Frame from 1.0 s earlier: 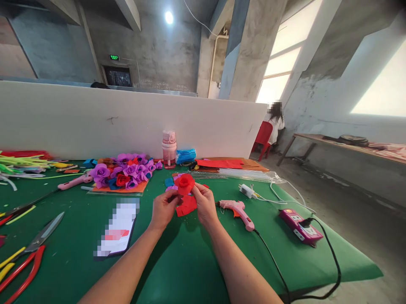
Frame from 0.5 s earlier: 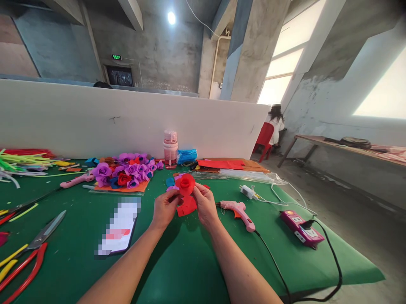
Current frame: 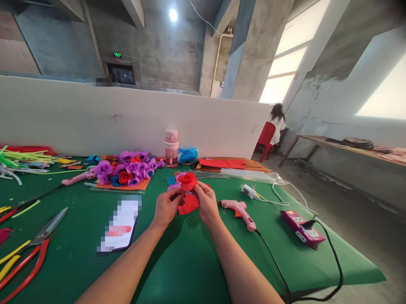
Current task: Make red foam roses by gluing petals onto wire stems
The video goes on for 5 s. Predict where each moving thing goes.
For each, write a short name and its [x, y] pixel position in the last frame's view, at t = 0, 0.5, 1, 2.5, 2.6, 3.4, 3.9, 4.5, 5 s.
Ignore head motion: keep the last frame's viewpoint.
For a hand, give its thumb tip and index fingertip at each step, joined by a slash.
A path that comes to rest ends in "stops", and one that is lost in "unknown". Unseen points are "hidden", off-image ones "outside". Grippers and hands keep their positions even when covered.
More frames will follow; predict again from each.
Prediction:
left hand: [185, 195]/[186, 194] [189, 196]/[187, 197] [187, 197]/[186, 198] [181, 188]/[180, 187] [182, 189]/[180, 187] [179, 187]/[178, 182] [181, 189]/[182, 186] stops
right hand: [193, 184]/[189, 183] [192, 184]/[189, 185] [188, 188]/[186, 186] [185, 189]/[185, 185] [184, 190]/[184, 185] [182, 191]/[185, 184] [183, 191]/[187, 188] [182, 190]/[185, 189] [186, 187]/[186, 190]

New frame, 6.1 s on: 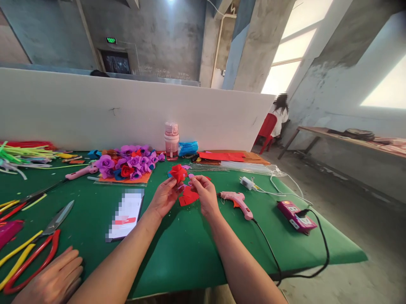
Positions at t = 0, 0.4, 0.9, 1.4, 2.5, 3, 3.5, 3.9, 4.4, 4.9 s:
pink hot glue gun: [238, 200] [238, 200] [235, 190] [218, 189] [209, 183] stops
right hand: [191, 179]/[191, 182] [242, 204]/[246, 210] [239, 199]/[239, 201] [218, 197]/[214, 202] [208, 194]/[205, 192] [208, 196]/[206, 196] [207, 195]/[206, 194] stops

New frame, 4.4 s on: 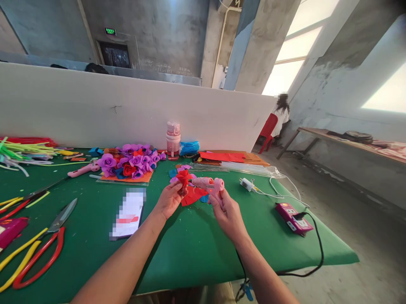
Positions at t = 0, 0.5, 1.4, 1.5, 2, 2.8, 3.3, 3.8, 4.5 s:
pink hot glue gun: [213, 186] [211, 187] [239, 192] [239, 197] [236, 202] stops
right hand: [211, 198]/[209, 191] [211, 197]/[209, 193] [237, 194]/[236, 198] [237, 196]/[238, 204] [209, 183]/[206, 186] [187, 181]/[185, 181] [187, 183]/[185, 181] [183, 186]/[182, 180] [185, 183]/[184, 180]

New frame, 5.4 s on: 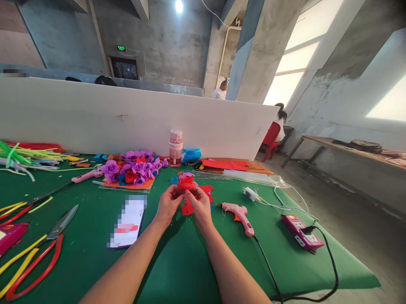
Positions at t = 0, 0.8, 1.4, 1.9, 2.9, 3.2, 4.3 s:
left hand: [188, 194]/[184, 190] [188, 194]/[185, 190] [186, 194]/[182, 190] [186, 196]/[183, 185] [185, 192]/[182, 193] [180, 189]/[180, 191] [186, 195]/[186, 192]

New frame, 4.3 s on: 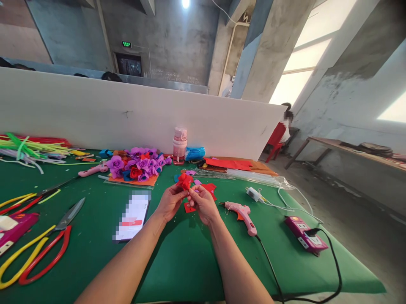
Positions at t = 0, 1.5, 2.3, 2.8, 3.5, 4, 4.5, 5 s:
pink hot glue gun: [243, 213] [229, 195] [213, 194] [212, 193] stops
right hand: [190, 190]/[192, 191] [230, 206]/[229, 212] [215, 207]/[212, 204] [215, 206]/[217, 210] stops

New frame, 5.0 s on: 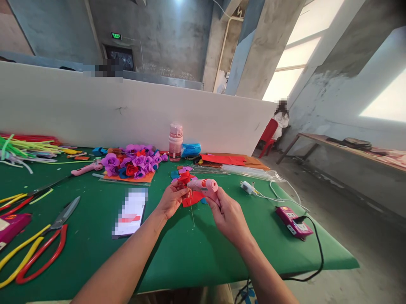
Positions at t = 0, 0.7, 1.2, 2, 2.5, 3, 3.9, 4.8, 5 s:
red foam rose on wire stem: [185, 179] [186, 179] [186, 180] [184, 179] [182, 177] [187, 179] [186, 178] [194, 180] [193, 180]
pink hot glue gun: [207, 187] [209, 187] [214, 187] [239, 197] stops
left hand: [190, 189]/[189, 180] [191, 189]/[189, 183] [191, 189]/[189, 184] [190, 189]/[189, 182] [188, 186]/[185, 178] [192, 188]/[189, 180] [191, 187]/[188, 179] [183, 180]/[186, 180] [183, 180]/[185, 184]
right hand: [210, 199]/[211, 202] [211, 199]/[210, 199] [215, 199]/[214, 198] [238, 198]/[242, 204] [189, 185]/[192, 183] [185, 186]/[187, 183] [196, 179]/[191, 182] [194, 183]/[194, 178] [193, 185]/[192, 179]

